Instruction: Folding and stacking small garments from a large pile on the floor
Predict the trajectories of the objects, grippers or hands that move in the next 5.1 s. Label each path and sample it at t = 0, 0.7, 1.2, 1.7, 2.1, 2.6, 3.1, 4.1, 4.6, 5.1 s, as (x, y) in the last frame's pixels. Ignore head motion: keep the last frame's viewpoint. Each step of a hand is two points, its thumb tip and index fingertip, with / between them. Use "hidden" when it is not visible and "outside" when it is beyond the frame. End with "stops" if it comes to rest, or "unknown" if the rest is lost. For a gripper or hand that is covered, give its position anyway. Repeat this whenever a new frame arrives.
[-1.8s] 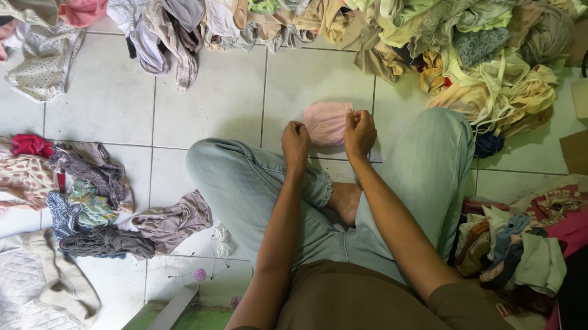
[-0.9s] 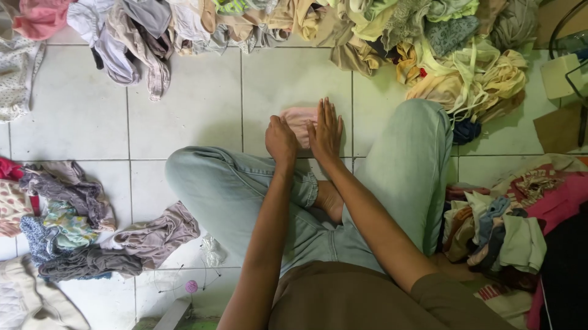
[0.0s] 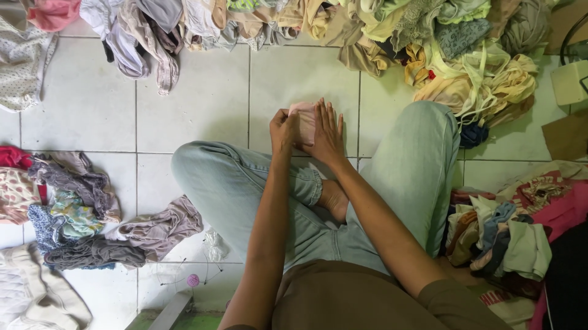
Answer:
left hand: (293, 112)/(293, 117) (311, 109)/(308, 105) (293, 110)/(283, 108) (298, 131)/(290, 128) (294, 136)/(292, 132) (293, 134)/(294, 132) (293, 132)/(293, 132) (295, 133)/(293, 131) (284, 119)/(286, 119) (290, 106)/(290, 107)
right hand: (305, 144)/(316, 104) (305, 145)/(317, 103) (311, 142)/(317, 103) (303, 137)/(317, 104) (301, 139)/(318, 104) (329, 117)/(352, 106) (336, 111)/(339, 113) (335, 129)/(357, 110) (298, 141)/(329, 105) (301, 142)/(328, 105)

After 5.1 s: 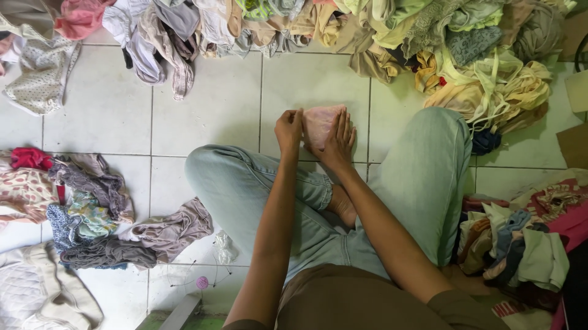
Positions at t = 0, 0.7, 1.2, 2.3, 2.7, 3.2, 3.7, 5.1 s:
left hand: (300, 112)/(301, 113) (300, 110)/(303, 117) (302, 115)/(298, 114) (304, 136)/(304, 136) (302, 127)/(300, 122) (306, 110)/(302, 110) (302, 120)/(298, 115) (339, 135)/(330, 111)
right hand: (310, 147)/(338, 112) (314, 149)/(338, 112) (311, 147)/(339, 112) (309, 147)/(338, 113) (312, 143)/(337, 114) (313, 148)/(337, 113) (315, 148)/(337, 113) (342, 126)/(348, 114)

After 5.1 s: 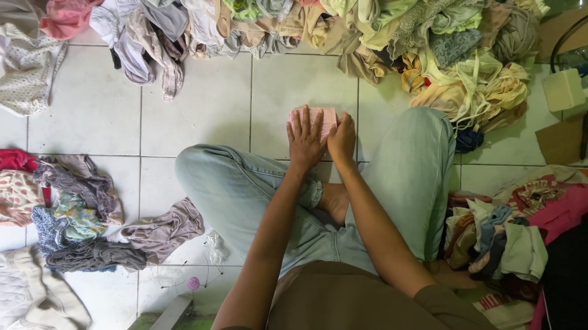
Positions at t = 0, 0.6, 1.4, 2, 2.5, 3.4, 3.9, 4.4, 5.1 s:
pale pink underwear: (316, 124) (311, 128) (310, 129) (313, 126) (317, 134) (517, 204) (548, 238) (542, 237) (537, 237)
left hand: (330, 135)/(321, 111) (295, 116)/(291, 112) (291, 127)/(284, 120) (304, 128)/(297, 122) (307, 125)/(302, 121) (256, 109)/(239, 98) (237, 81)/(220, 69) (269, 116)/(276, 111) (268, 119)/(268, 102)
right hand: (333, 126)/(338, 114) (309, 146)/(321, 112) (306, 144)/(321, 113) (312, 129)/(341, 106) (316, 127)/(323, 125) (542, 205)/(546, 198) (586, 248)/(584, 251) (570, 249)/(567, 249) (562, 247)/(580, 264)

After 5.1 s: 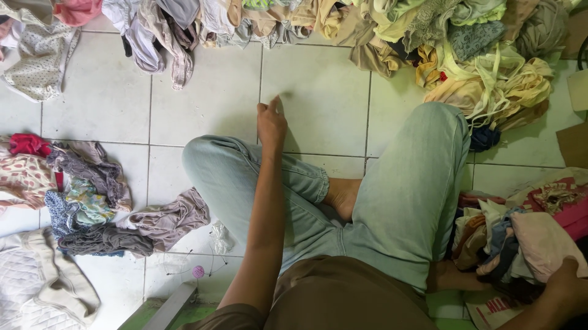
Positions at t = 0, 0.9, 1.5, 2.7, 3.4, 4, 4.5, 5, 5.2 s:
grey-blue lace underwear: (474, 40) (474, 40) (474, 40) (314, 135) (335, 119) (321, 111) (319, 120) (319, 123) (318, 146)
left hand: (274, 114)/(274, 96) (283, 125)/(286, 127) (289, 123)/(288, 111) (301, 119)/(299, 116) (306, 119)/(295, 126) (281, 101)/(272, 109) (279, 119)/(283, 104) (275, 128)/(278, 134) (282, 142)/(282, 148)
right hand: (572, 255)/outside (450, 88)/(452, 85) (442, 91)/(449, 79) (348, 136)/(340, 123) (364, 107)/(368, 110) (367, 106)/(379, 104) (368, 119)/(370, 115) (361, 136)/(361, 134) (363, 153)/(364, 153)

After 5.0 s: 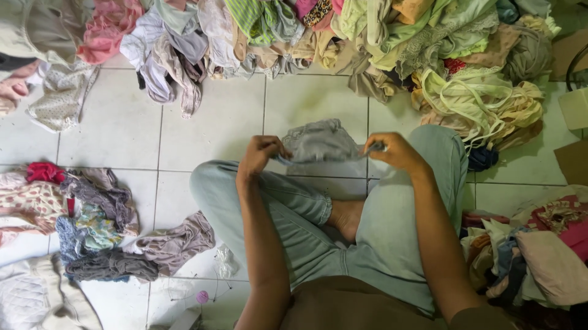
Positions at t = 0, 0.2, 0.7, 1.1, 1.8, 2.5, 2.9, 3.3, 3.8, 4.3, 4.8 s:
grey-blue lace underwear: (323, 144) (323, 166) (327, 147) (327, 146) (325, 148) (337, 152) (326, 148) (333, 150) (327, 147) stops
left hand: (281, 150)/(284, 156) (288, 163)/(288, 169) (289, 134)/(277, 118) (295, 155)/(289, 140) (310, 159)/(302, 144) (324, 149)/(323, 149) (318, 139)/(320, 146) (319, 141)/(320, 145) (323, 141)/(327, 134) (329, 149)/(323, 150) (318, 152)/(318, 147)
right hand: (364, 156)/(364, 153) (366, 172)/(367, 172) (368, 135)/(381, 119) (353, 161)/(356, 147) (325, 146)/(323, 138) (324, 143)/(319, 134) (331, 141)/(346, 123) (349, 134)/(356, 138) (330, 139)/(327, 144) (334, 142)/(335, 142) (339, 140)/(342, 143)

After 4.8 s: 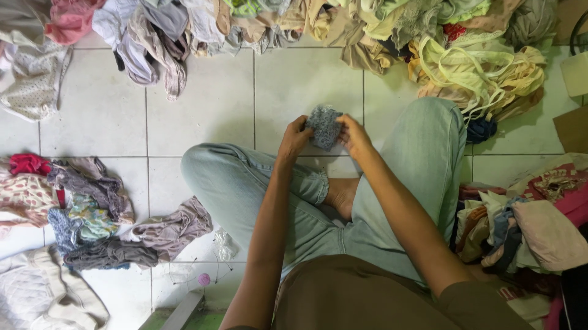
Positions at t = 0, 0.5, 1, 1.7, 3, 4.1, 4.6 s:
left hand: (312, 134)/(313, 127) (299, 126)/(292, 119) (302, 122)/(300, 124) (304, 120)/(304, 132) (298, 135)/(301, 134) (300, 114)/(301, 114) (293, 118)/(292, 118)

